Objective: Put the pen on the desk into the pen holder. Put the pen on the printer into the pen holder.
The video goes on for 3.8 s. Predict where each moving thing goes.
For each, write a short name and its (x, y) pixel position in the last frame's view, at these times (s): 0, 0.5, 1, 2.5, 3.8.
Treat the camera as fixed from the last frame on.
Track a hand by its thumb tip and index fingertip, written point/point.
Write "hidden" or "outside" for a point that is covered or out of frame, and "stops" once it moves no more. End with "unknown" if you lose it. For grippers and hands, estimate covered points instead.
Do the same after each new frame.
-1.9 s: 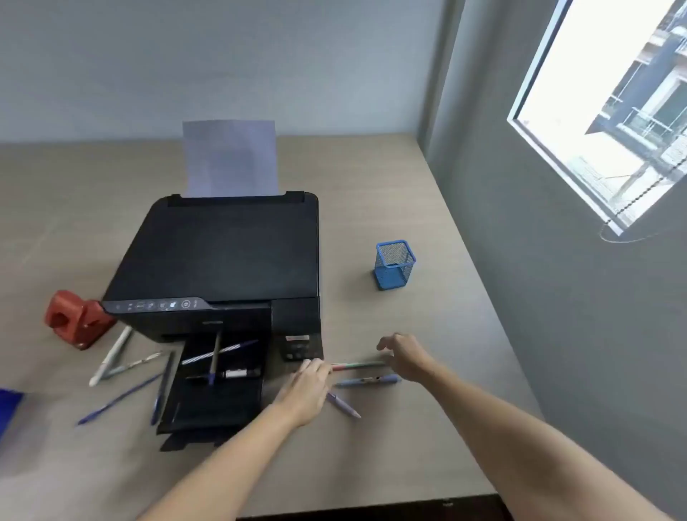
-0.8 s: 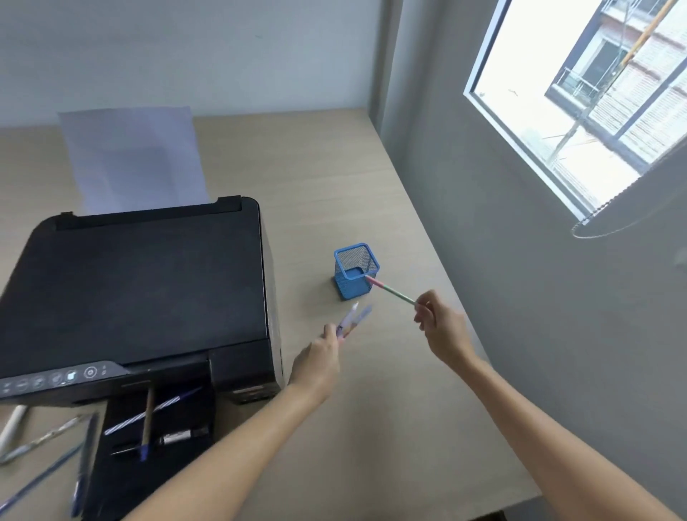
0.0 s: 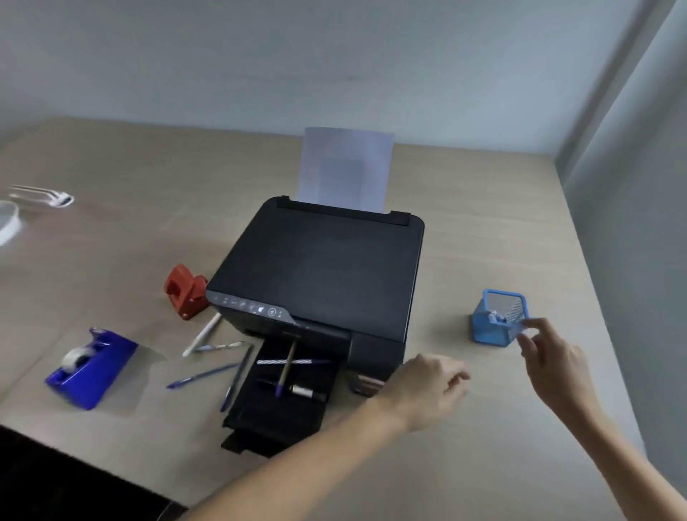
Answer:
pair of gold and striped blue-capped pens: (288, 364) (291, 360) (289, 361) (492, 300) (492, 300)
black marker with white label: (298, 391) (297, 392) (316, 401) (507, 311) (507, 311)
bunch of white and blue pens: (208, 348) (208, 348) (208, 348) (208, 348) (222, 343)
left hand: (461, 382)/(461, 378) (295, 367)/(272, 350) (258, 369)/(259, 368) (463, 275)/(457, 279) (208, 347)/(202, 354)
right hand: (526, 337)/(524, 329) (302, 405)/(307, 396) (325, 405)/(333, 399) (519, 290)/(519, 284) (215, 351)/(229, 345)

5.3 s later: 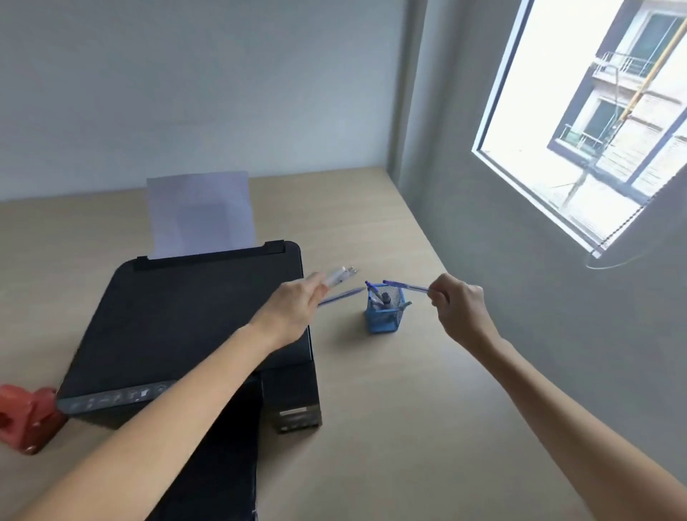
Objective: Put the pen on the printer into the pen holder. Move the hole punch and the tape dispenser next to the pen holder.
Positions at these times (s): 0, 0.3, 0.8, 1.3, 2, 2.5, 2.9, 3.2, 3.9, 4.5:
bunch of white and blue pens: (336, 281) (382, 286) (387, 297) hidden hidden hidden hidden hidden (379, 298) (379, 298)
red hole punch: (28, 419) (28, 419) (28, 419) (28, 419) (28, 419) (20, 424) outside (149, 238) (464, 300) (417, 312)
blue tape dispenser: outside outside outside outside outside outside outside (83, 382) (385, 378) (382, 363)
left hand: (327, 280)/(334, 278) (373, 284)/(366, 288) (389, 278)/(379, 283) (281, 258)/(283, 261) outside outside outside (57, 387)/(31, 404) (402, 371)/(387, 363) (396, 344)/(382, 342)
right hand: (440, 293)/(436, 299) (426, 285)/(429, 291) (409, 293)/(407, 297) (337, 253)/(333, 255) outside outside outside (144, 235)/(151, 233) (476, 295)/(484, 297) (428, 307)/(431, 306)

